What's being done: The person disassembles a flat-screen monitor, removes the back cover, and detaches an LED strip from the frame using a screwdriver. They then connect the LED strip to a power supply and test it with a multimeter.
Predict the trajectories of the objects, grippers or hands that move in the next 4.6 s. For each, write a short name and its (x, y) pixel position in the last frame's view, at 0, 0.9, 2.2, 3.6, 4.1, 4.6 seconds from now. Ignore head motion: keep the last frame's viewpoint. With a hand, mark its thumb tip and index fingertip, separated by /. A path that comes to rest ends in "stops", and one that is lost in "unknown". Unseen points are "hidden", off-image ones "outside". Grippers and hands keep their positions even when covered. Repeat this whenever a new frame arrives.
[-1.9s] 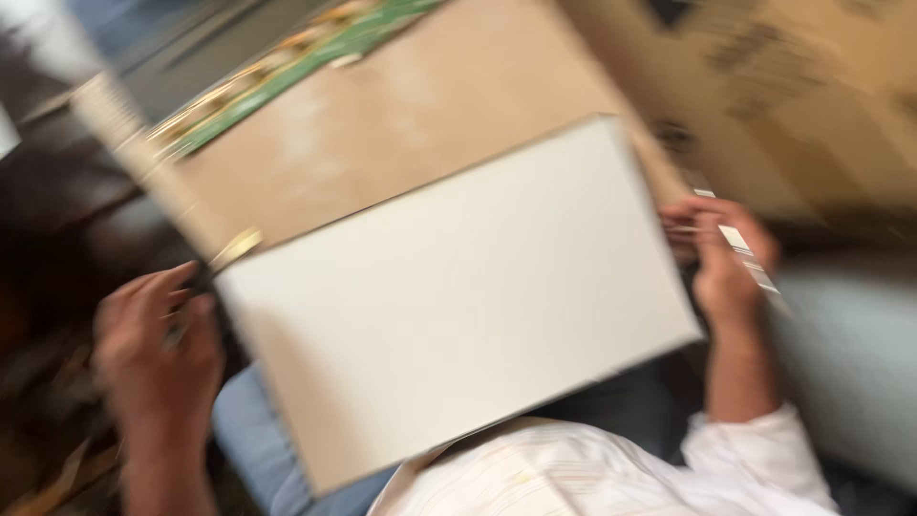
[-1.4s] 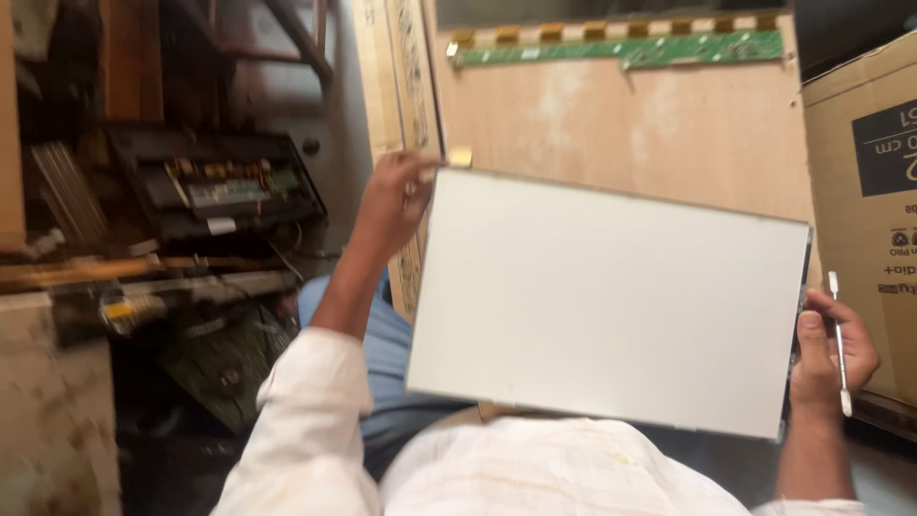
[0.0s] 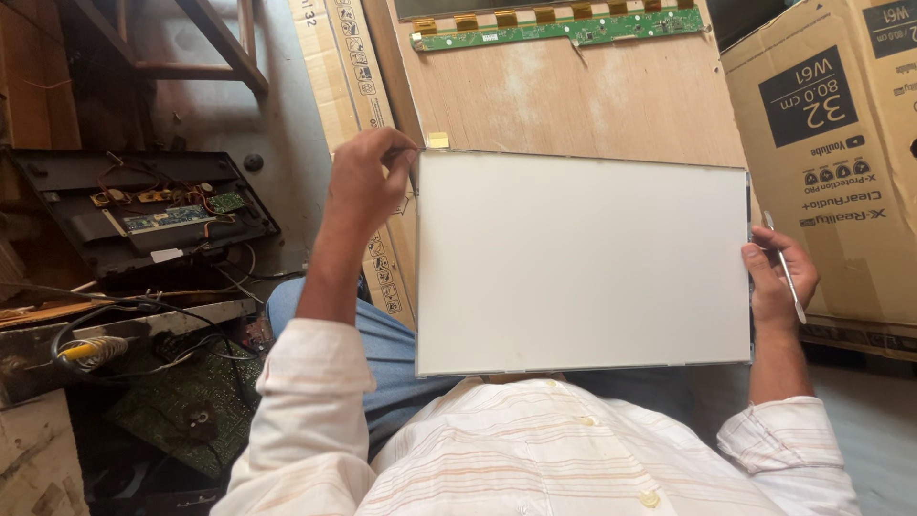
white backlight panel: (583, 264) (575, 274) (563, 273) (561, 253) (545, 251) (548, 266)
metal pry tool: (785, 269) (786, 274) (545, 110) (572, 113) (656, 123) (669, 149)
LED strip with wire: hidden hidden (484, 165) (525, 148) (533, 141) (555, 155)
left hand: (420, 141)/(421, 137) (422, 152)/(415, 140) (426, 173)/(425, 169) (411, 162)/(411, 161) (396, 154)/(396, 151) (405, 166)/(405, 163)
right hand: (741, 229)/(752, 210) (751, 241)/(755, 222) (503, 144)/(511, 131) (543, 135)/(555, 112) (585, 136)/(608, 126) (609, 157)/(634, 147)

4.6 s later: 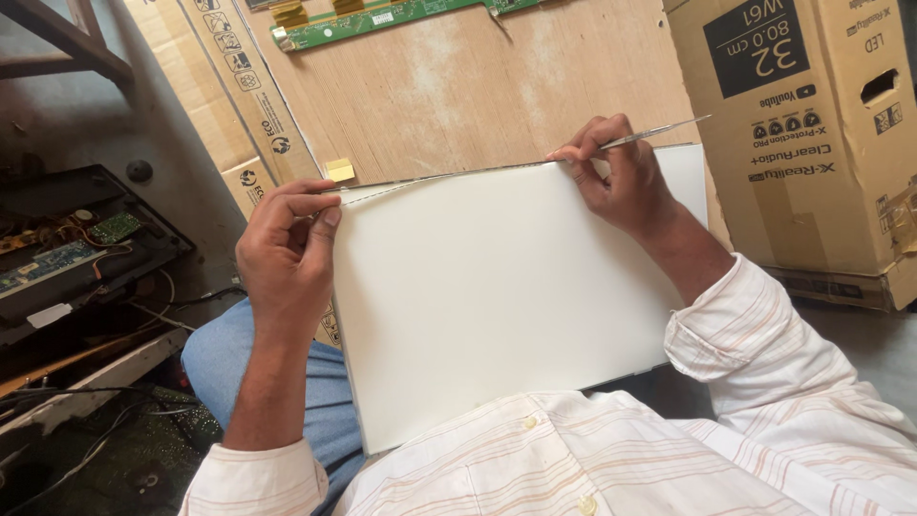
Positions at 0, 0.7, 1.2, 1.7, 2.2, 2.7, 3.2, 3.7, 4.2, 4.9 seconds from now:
white backlight panel: (519, 291) (515, 297) (507, 293) (502, 294) (493, 283) (485, 266) (482, 260) (462, 242) (457, 230) (449, 215)
metal pry tool: (630, 139) (687, 134) (730, 123) (744, 138) (828, 136) (708, 156) (697, 141) (679, 125) (672, 128) (667, 109)
LED strip with wire: (509, 166) (511, 169) (507, 167) (501, 177) (485, 157) (477, 144) (472, 132) (442, 115) (439, 108) (430, 85)
left hand: (336, 205)/(336, 202) (327, 210)/(327, 207) (326, 204)/(326, 202) (317, 213)/(317, 211) (283, 199)/(283, 196) (280, 170)/(285, 152) (294, 161)/(291, 164) (332, 153)/(323, 133) (353, 122)/(375, 107) (346, 95)/(363, 75)
right hand: (566, 150)/(593, 139) (627, 141)/(652, 137) (655, 132)/(679, 131) (687, 133)/(711, 133) (765, 126)/(782, 116) (687, 156)/(677, 142) (680, 145)/(665, 134) (661, 126)/(645, 115) (652, 124)/(643, 100) (648, 109)/(639, 90)

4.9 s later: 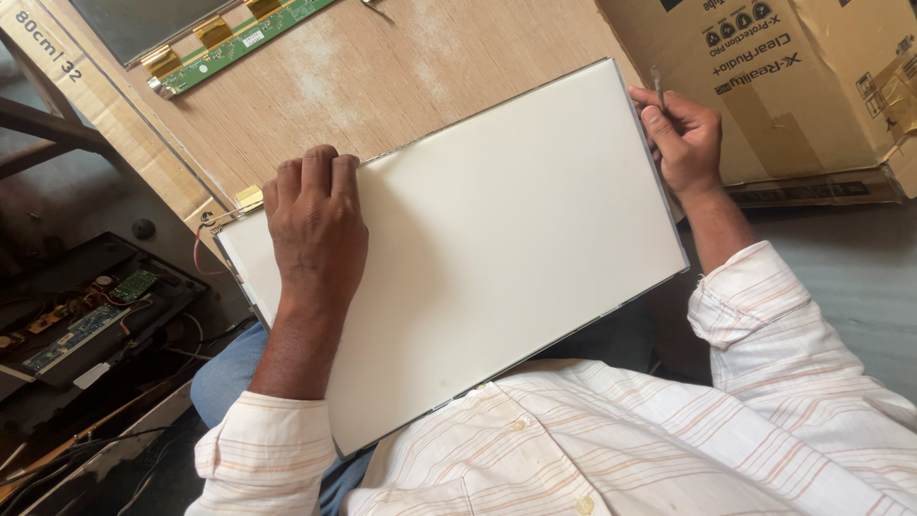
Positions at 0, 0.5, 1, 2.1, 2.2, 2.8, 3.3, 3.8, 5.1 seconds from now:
white backlight panel: (461, 251) (464, 250) (467, 250) (456, 243) (455, 242) (490, 272) (471, 279) (448, 291) (464, 258)
metal pry tool: (659, 95) (648, 101) (648, 101) (641, 91) (644, 90) (665, 163) (602, 122) (594, 108) (493, 445)
LED strip with wire: (413, 142) (415, 141) (416, 143) (396, 125) (395, 122) (442, 167) (416, 154) (346, 110) (35, 419)
left hand: (337, 174)/(349, 152) (333, 178)/(345, 157) (376, 153)/(374, 145) (374, 123)/(365, 120) (365, 116)/(371, 101) (415, 174)/(433, 153) (417, 170)/(418, 152) (346, 125)/(352, 112) outside
right hand: (638, 99)/(626, 81) (637, 104)/(631, 83) (637, 102)/(631, 81) (622, 94)/(625, 58) (627, 93)/(629, 58) (646, 110)/(642, 82) (594, 102)/(602, 80) (592, 88)/(609, 59) (481, 416)/(464, 392)

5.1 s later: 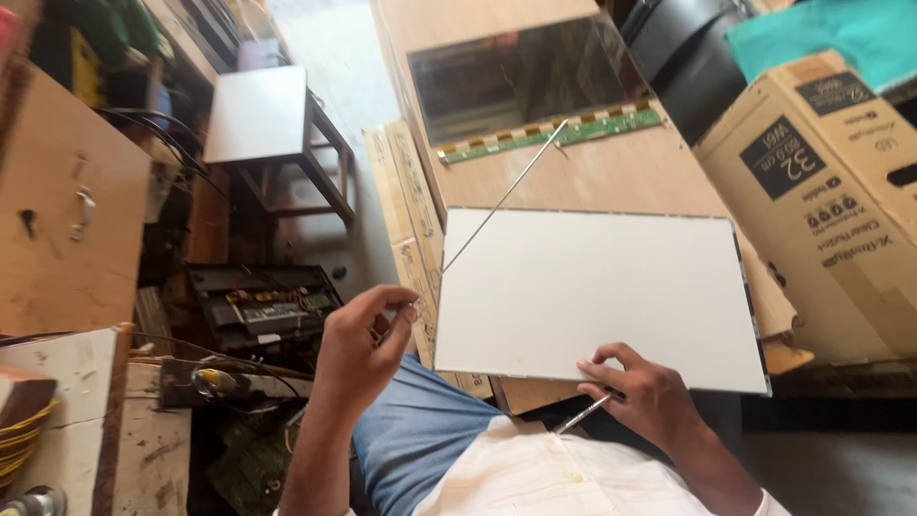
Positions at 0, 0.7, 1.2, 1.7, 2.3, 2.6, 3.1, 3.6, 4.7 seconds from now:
metal pry tool: (587, 411) (683, 428) (779, 444) (810, 412) (809, 411) (812, 413) (821, 428) (816, 449) (827, 501)
LED strip with wire: (494, 209) (577, 322) (645, 407) (632, 399) (624, 413) (625, 408) (640, 382) (658, 399) (609, 425)
left hand: (415, 308)/(417, 296) (471, 403)/(481, 386) (531, 450)/(534, 441) (457, 459)/(454, 442) (447, 482)/(446, 452) (443, 479)/(443, 449) (462, 434)/(458, 423) (539, 442)/(551, 424) (541, 422)/(535, 406)
right hand: (585, 387)/(579, 364) (629, 378)/(625, 353) (688, 401)/(673, 389) (755, 370)/(739, 366) (775, 374)/(754, 370) (776, 374)/(753, 373) (753, 377)/(736, 377) (721, 388)/(708, 381) (717, 449)/(722, 436)

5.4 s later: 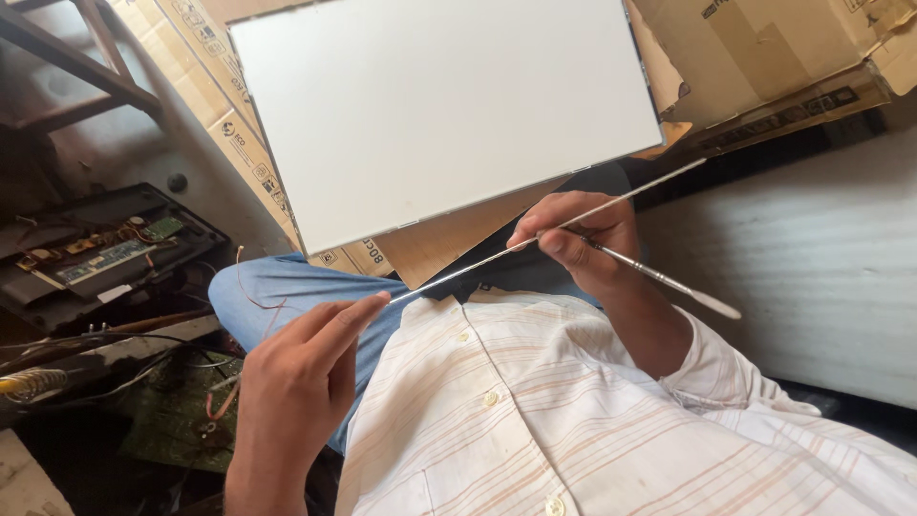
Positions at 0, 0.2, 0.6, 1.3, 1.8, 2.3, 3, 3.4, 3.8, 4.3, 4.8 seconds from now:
metal pry tool: (648, 271) (650, 268) hidden hidden hidden hidden hidden hidden hidden outside outside
LED strip with wire: (502, 254) (501, 244) (415, 350) outside outside outside outside outside outside outside outside
left hand: (350, 330)/(380, 292) (364, 339)/(391, 302) (301, 335)/(300, 306) outside outside outside outside outside outside outside outside
right hand: (547, 236)/(532, 224) (560, 229)/(541, 213) (533, 157)/(508, 167) (495, 370)/(458, 365) (540, 439)/(537, 414) (534, 455)/(514, 448) outside outside outside outside outside

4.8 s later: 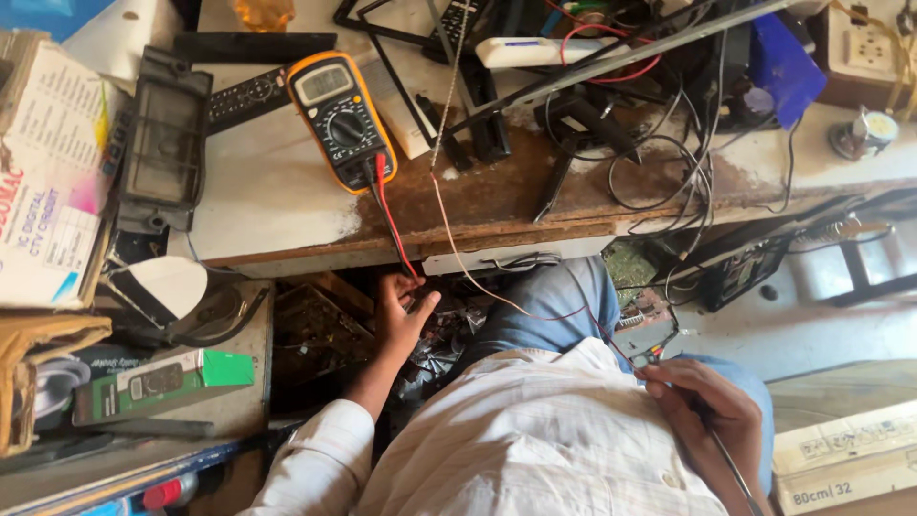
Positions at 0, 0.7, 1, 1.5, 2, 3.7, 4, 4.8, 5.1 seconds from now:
metal pry tool: (728, 462) (691, 460) (679, 469) (681, 460) (678, 452) (745, 436) (733, 436) (880, 238) (831, 167)
LED strip with wire: (454, 72) (471, 47) (421, 125) (413, 190) (447, 90) (493, 76) (479, 57) (507, 47) (477, 52)
orange multimeter with leads: (341, 122) (341, 122) (319, 158) (248, 194) (276, 166) (310, 141) (338, 134) stops
left hand: (446, 279)/(417, 262) (476, 258)/(468, 254) (335, 167)/(265, 123) (256, 188)/(209, 146) (598, 380)/(618, 322) (311, 171)/(300, 156) (585, 250)/(593, 221) (470, 189)/(470, 177) (449, 207)/(450, 193)
right hand: (654, 388)/(651, 373) (649, 381)/(644, 368) (632, 397)/(623, 386) (631, 397)/(629, 382) (615, 380)/(618, 370) (680, 379)/(676, 370) (669, 374)/(671, 363) (907, 282)/(914, 265) (856, 197)/(860, 180)

